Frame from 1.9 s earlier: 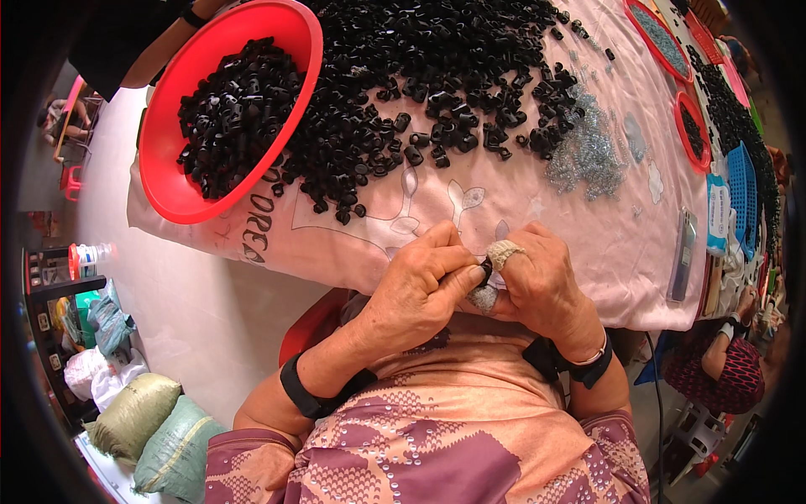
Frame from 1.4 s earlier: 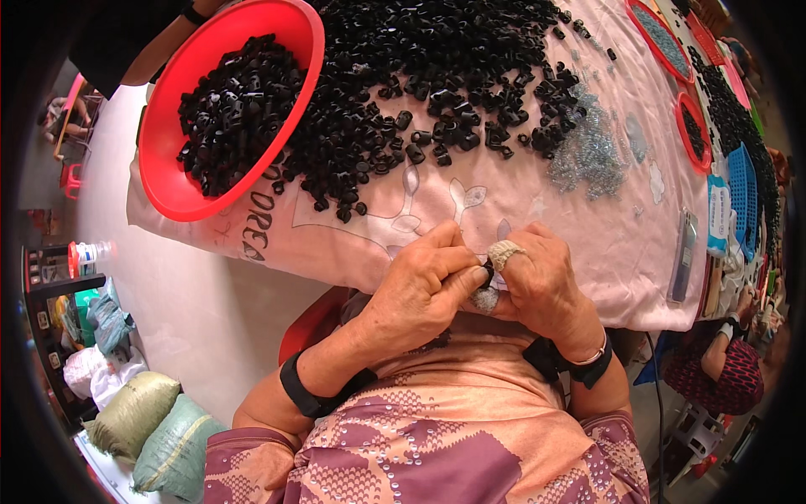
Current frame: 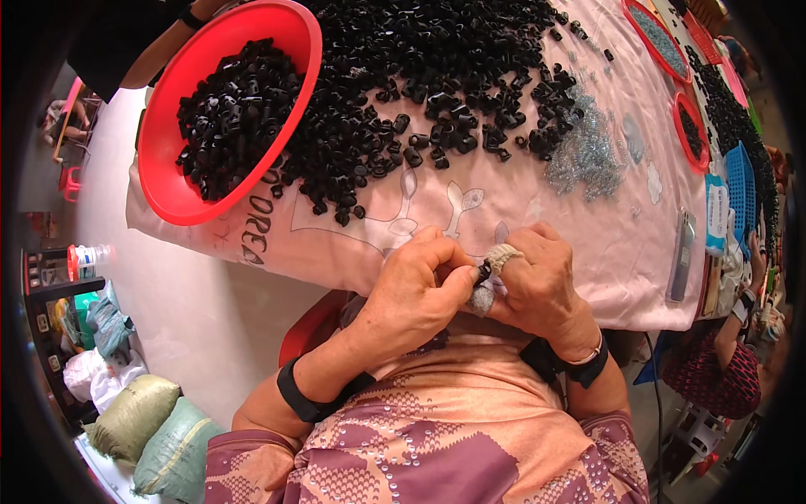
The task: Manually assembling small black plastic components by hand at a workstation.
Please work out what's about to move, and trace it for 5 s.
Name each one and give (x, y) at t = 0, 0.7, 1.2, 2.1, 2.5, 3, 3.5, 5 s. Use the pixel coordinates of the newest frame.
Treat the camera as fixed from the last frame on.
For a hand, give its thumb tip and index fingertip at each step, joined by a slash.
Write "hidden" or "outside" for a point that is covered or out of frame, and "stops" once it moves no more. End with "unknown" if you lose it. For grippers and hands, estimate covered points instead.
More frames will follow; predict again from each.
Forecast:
black plastic shell: (482, 271) (479, 261) (478, 261) (482, 267) (479, 259) stops
left hand: (471, 273)/(466, 277) (467, 269)/(463, 273) (467, 267)/(464, 273) (472, 273)/(468, 278) (466, 267)/(462, 268) (465, 261)/(461, 264) (462, 257)/(462, 259) (474, 256)/(478, 259)
right hand: (473, 291)/(502, 275) (465, 281)/(498, 269) (460, 285)/(498, 269) (464, 287)/(495, 269) (461, 274)/(495, 265) (464, 272)/(496, 268) (475, 268)/(496, 262) (481, 283)/(491, 259)

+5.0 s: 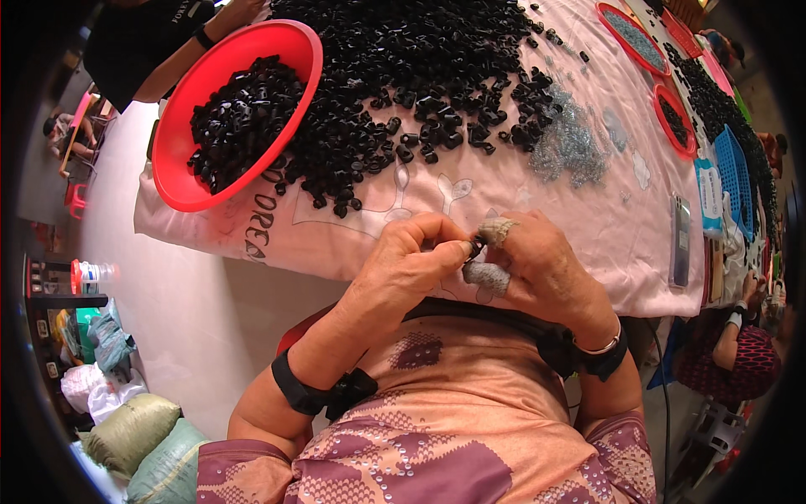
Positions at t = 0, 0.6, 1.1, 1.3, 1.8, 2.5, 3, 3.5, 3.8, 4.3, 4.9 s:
left hand: (468, 245)/(473, 251) (472, 254)/(476, 260) (471, 236)/(477, 243) (470, 244)/(474, 247) (471, 245)/(481, 243) (470, 239)/(478, 238) (467, 230)/(476, 229) (467, 233)/(475, 229) (470, 239)/(474, 235) (477, 250)/(475, 254) (473, 250)/(472, 260)
right hand: (478, 276)/(486, 250) (488, 258)/(498, 254) (492, 256)/(487, 247) (488, 254)/(496, 249) (499, 255)/(501, 250) (497, 248)/(487, 223) (496, 254)/(481, 216) (481, 257)/(479, 218) (469, 273)/(474, 223) (478, 272)/(494, 245) (480, 267)/(491, 257)

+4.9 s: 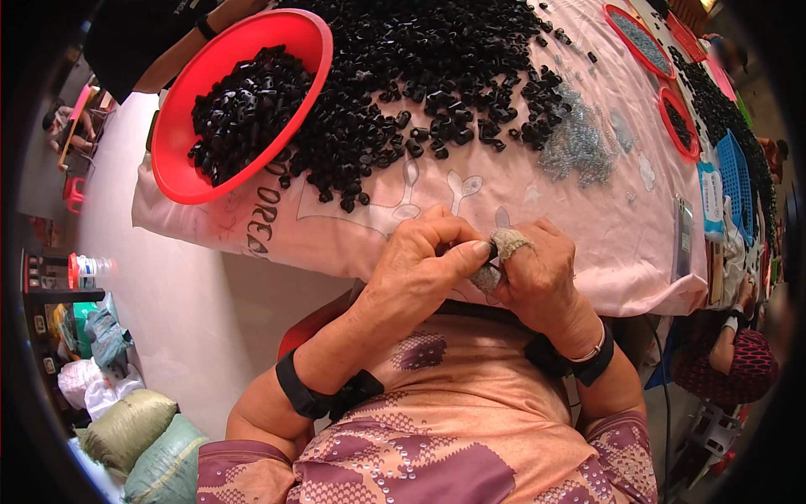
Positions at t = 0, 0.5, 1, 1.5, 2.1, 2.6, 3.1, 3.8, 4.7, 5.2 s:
black plastic shell: (491, 249) (493, 249) (490, 244) (504, 244) (304, 93) hidden hidden hidden hidden hidden
black plastic shell: hidden hidden hidden hidden hidden hidden (472, 190) (490, 222) (463, 223) (468, 222)
left hand: (483, 249)/(481, 259) (483, 237)/(488, 256) (493, 258)/(482, 238) (480, 223)/(485, 240) (295, 111)/(335, 119) (440, 197)/(447, 203) (446, 199)/(452, 205) (476, 231)/(472, 216) (457, 213)/(462, 219) (466, 223)/(471, 223)
right hand: (488, 265)/(500, 255) (478, 270)/(497, 246) (485, 268)/(503, 230) (481, 262)/(506, 243) (469, 263)/(490, 244) (488, 178)/(472, 138) (496, 221)/(499, 196) (495, 235)/(498, 214) (576, 184)/(573, 163) (543, 203)/(531, 181)

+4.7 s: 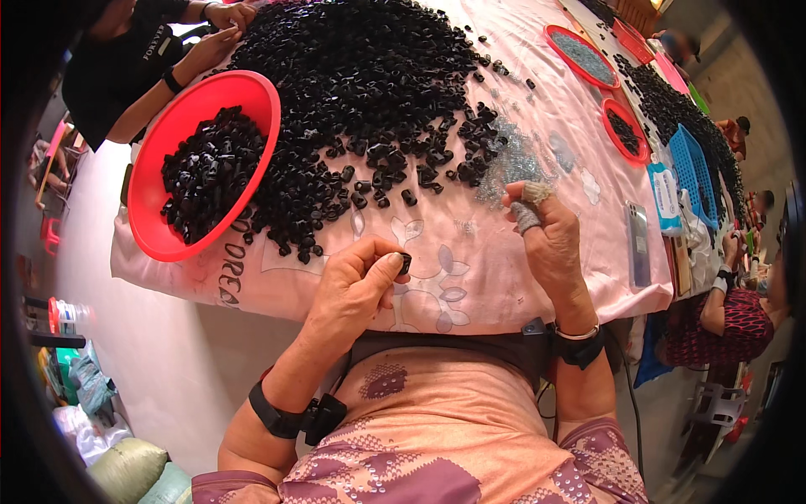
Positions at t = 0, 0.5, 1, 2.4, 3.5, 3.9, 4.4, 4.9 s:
black plastic shell: (404, 263) (408, 262) (412, 265) (414, 265) (379, 247) (379, 244) (388, 245) (404, 255)
left hand: (399, 254)/(406, 259) (408, 262)/(415, 261) (413, 269)/(418, 265) (414, 272)/(423, 266) (382, 247)/(389, 246) (382, 245)/(389, 244) (388, 246)/(395, 245) (404, 257)/(411, 253)
right hand: (515, 210)/(509, 191) (484, 233)/(469, 214) (472, 229)/(465, 208) (440, 275)/(427, 251) (406, 225)/(397, 202) (416, 236)/(405, 211) (463, 253)/(456, 231) (450, 256)/(442, 239)

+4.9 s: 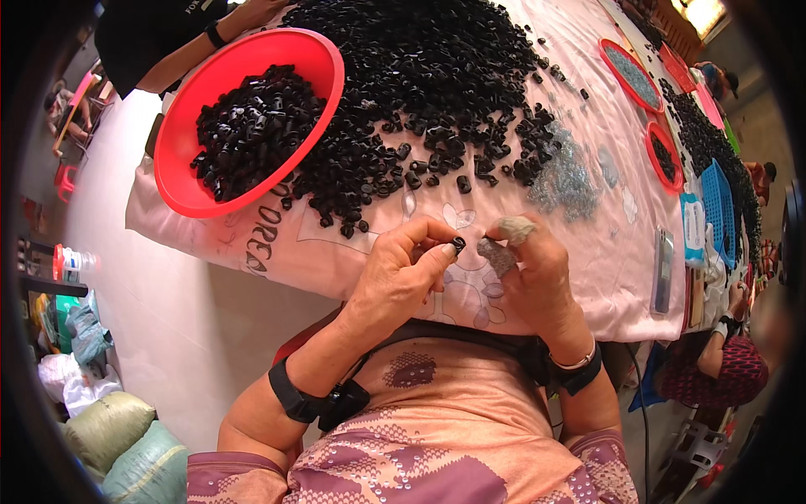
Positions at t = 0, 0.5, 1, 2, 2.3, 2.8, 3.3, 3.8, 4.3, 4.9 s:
black plastic shell: (458, 244) (471, 258) (472, 258) (471, 267) (474, 263) (479, 273) (475, 281) (484, 276) (476, 277) hidden
left hand: (455, 246)/(460, 244) (464, 262)/(473, 261) (466, 262)/(473, 262) (465, 268)/(472, 272) (466, 266)/(472, 271) (469, 279)/(467, 287) (471, 275)/(473, 287) (480, 273)/(476, 284) (472, 253)/(474, 281) (420, 210)/(437, 220)
right hand: (495, 252)/(492, 234) (488, 261)/(490, 243) (489, 265)/(486, 245) (475, 285)/(479, 261) (464, 297)/(479, 265) (481, 288)/(496, 272) (472, 296)/(492, 291) (459, 298)/(491, 277) (461, 292)/(490, 279) (504, 235)/(518, 238)

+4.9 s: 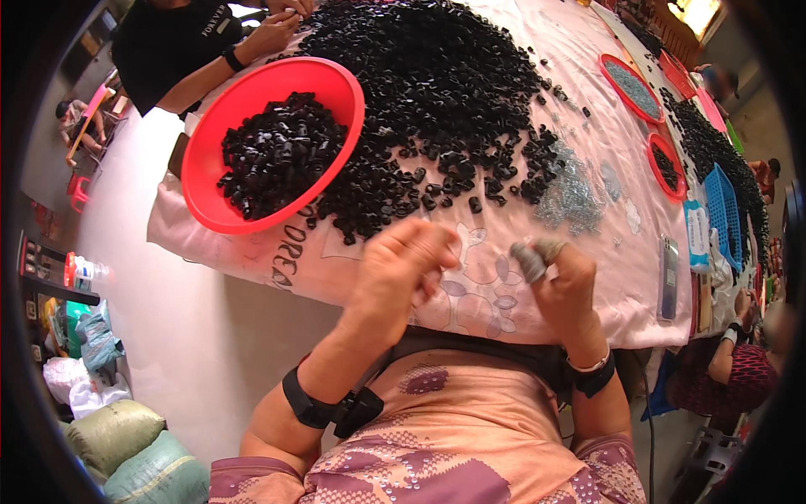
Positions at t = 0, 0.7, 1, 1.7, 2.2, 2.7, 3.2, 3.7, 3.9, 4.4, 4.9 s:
black plastic shell: (475, 204) (475, 217) (477, 228) (480, 257) (482, 279) (479, 267) (491, 279) (491, 282) (493, 283) (493, 278) (497, 286)
left hand: (438, 229)/(453, 239) (463, 255)/(471, 262) (461, 252)/(465, 250) (464, 250)/(468, 254) (476, 273)/(477, 267) (468, 269)/(472, 264) (483, 282)/(487, 275) (489, 282)/(490, 277) (489, 284)/(493, 279) (492, 281)/(495, 278) (492, 288)/(494, 287)
right hand: (515, 251)/(528, 253) (492, 233)/(491, 214) (498, 246)/(492, 218) (491, 268)/(487, 245) (536, 269)/(539, 251) (531, 276)/(524, 256) (512, 281)/(509, 261) (501, 282)/(496, 265) (503, 286)/(496, 271) (499, 293)/(497, 270) (516, 272)/(505, 257)

